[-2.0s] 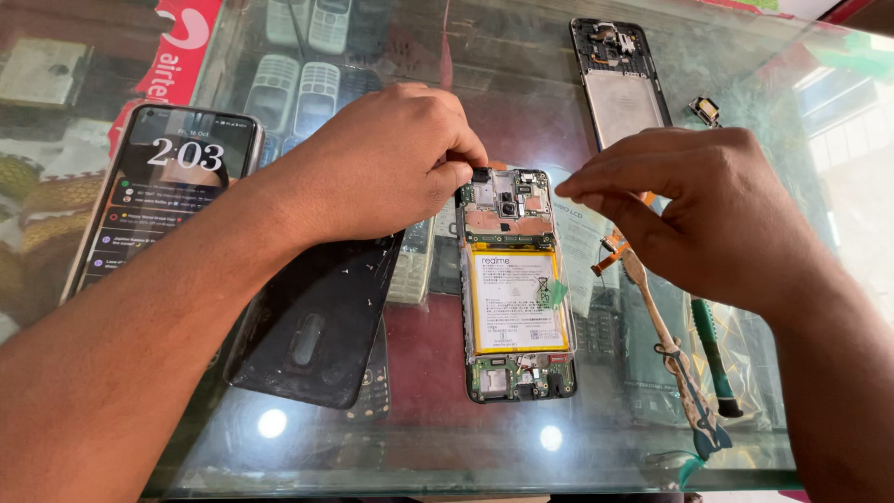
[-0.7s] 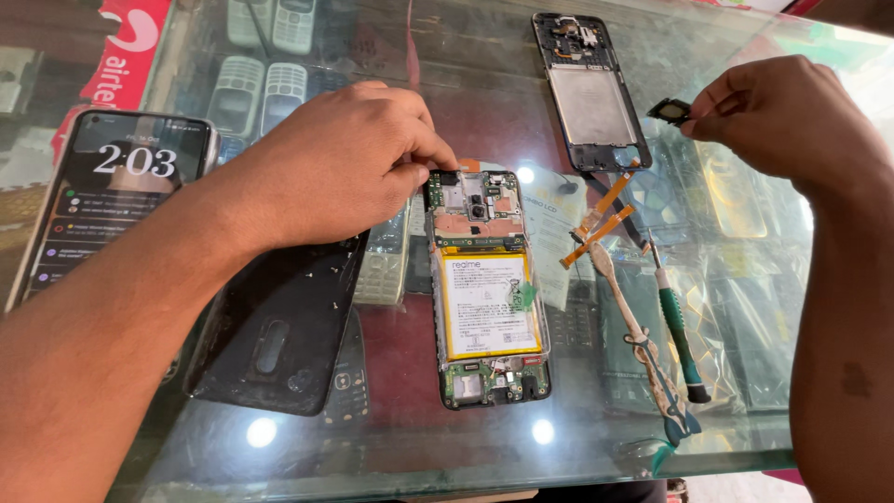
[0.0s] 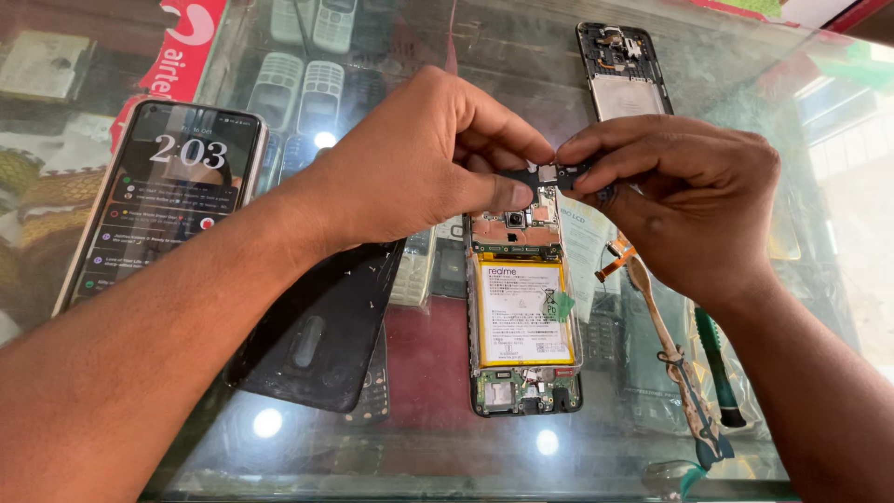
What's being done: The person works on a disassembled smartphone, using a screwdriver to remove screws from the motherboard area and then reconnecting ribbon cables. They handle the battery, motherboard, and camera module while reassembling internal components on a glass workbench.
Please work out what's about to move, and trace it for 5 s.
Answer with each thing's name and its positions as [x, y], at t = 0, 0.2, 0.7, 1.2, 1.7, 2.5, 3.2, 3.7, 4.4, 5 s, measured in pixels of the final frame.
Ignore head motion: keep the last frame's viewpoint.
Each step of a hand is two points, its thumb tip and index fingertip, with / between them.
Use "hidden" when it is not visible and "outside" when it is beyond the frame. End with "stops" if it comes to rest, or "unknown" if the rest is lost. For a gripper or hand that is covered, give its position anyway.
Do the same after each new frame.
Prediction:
small black speaker module: [553, 176] [547, 166] [545, 162] [522, 184] [520, 182] [565, 148] [583, 135] [533, 179] [521, 189] [522, 189]
left hand: [530, 196]/[554, 156] [509, 190]/[532, 151] [503, 177]/[506, 156] [468, 194]/[486, 181] [477, 189]/[495, 161] [510, 148]/[535, 131] [532, 187]/[523, 154] [493, 188]/[496, 155] [473, 197]/[485, 169] [476, 201]/[484, 167]
right hand: [576, 174]/[584, 178] [599, 179]/[600, 143] [592, 167]/[588, 145] [584, 199]/[559, 180] [567, 200]/[563, 164] [595, 209]/[592, 129] [594, 154]/[594, 136] [560, 201]/[571, 175] [569, 208]/[560, 169] [567, 211]/[558, 164]

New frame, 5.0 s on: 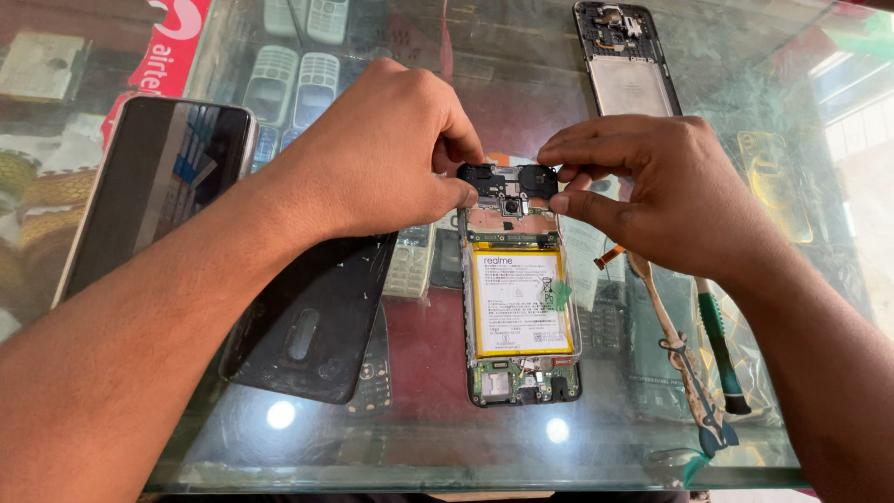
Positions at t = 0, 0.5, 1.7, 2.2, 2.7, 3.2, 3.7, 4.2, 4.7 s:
small black speaker module: [508, 180] [508, 177] [507, 179] [508, 180] [530, 156] [745, 83] [718, 121] [737, 119] [763, 117]
black phone midframe with silver plate: [627, 75] [627, 75] [627, 75] [627, 75] [627, 75] [627, 75] [627, 75] [635, 74] [751, 14]
left hand: [464, 194]/[472, 159] [463, 184]/[472, 160] [457, 192]/[461, 165] [459, 187]/[461, 163] [483, 170]/[477, 141] [476, 159]/[494, 159] [466, 155]/[500, 158] [456, 160]/[498, 159] [496, 159]/[507, 144]
right hand: [557, 201]/[547, 154] [554, 196]/[545, 154] [554, 198]/[544, 155] [553, 198]/[545, 157] [580, 171]/[570, 136] [790, 96]/[782, 72] [722, 97]/[723, 80] [686, 96]/[684, 73] [815, 20]/[784, 20]

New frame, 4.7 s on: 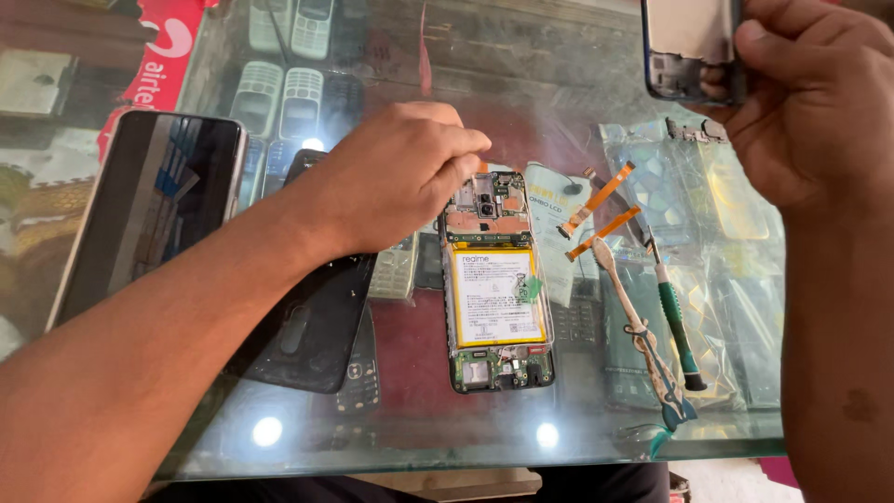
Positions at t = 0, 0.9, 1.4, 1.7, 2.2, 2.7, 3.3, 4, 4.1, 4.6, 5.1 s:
black phone midframe with silver plate: [693, 28] [786, 260] [763, 259] [754, 312] stops
long orange ribbon cable: [596, 200] [596, 200] [596, 200] [596, 200] [596, 200] [596, 200] [596, 200] [632, 189] [667, 159] [546, 357] [511, 357]
worn beige and blue toothbrush: [636, 328] [636, 328] [636, 328] [636, 328] [696, 290] [696, 300] stops
left hand: [473, 162]/[485, 148] [479, 280]/[531, 173] [478, 289]/[533, 182] [476, 287]/[531, 181] [475, 287]/[529, 181] [467, 289]/[524, 177] [467, 195]/[513, 160] [463, 202]/[508, 162] [463, 197]/[509, 162] [484, 225]/[518, 202] [475, 270]/[499, 259]
right hand: [757, 29]/[730, 29] [859, 304]/[850, 270] [814, 296]/[820, 272] [728, 303]/[758, 280] [684, 284]/[694, 271] [640, 236]/[639, 203] [652, 215]/[632, 189] [648, 171]/[649, 157] [681, 153]/[695, 136] [554, 387]/[560, 357] [537, 370]/[536, 338]

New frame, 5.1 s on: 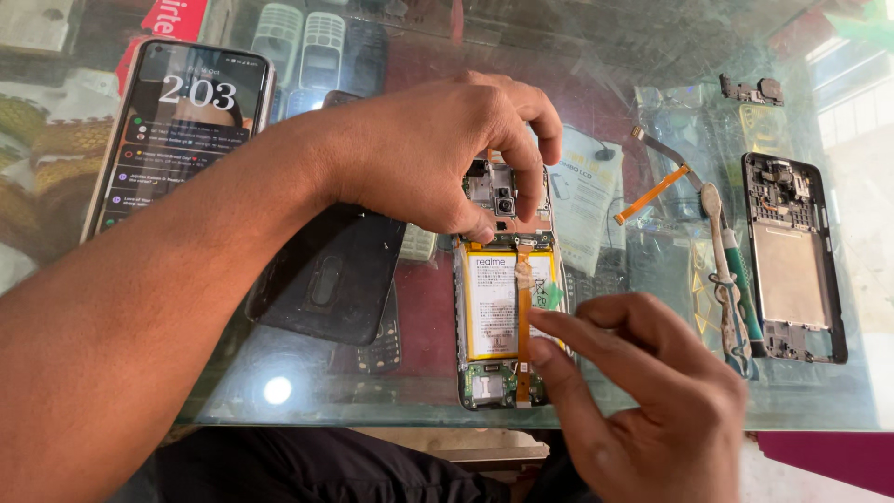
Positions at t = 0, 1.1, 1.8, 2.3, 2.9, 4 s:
long orange ribbon cable: [524, 321] [514, 313] [517, 302] [519, 308] [515, 311] [489, 309]
left hand: [491, 234]/[518, 224] [486, 225]/[510, 223] [484, 223]/[491, 214] [482, 226]/[512, 214] [482, 226]/[522, 222] [475, 209]/[513, 187]
right hand: [548, 339]/[550, 307] [575, 265]/[556, 237] [567, 279]/[535, 252] [589, 219]/[564, 195] [581, 223]/[563, 205] [523, 409]/[504, 367]

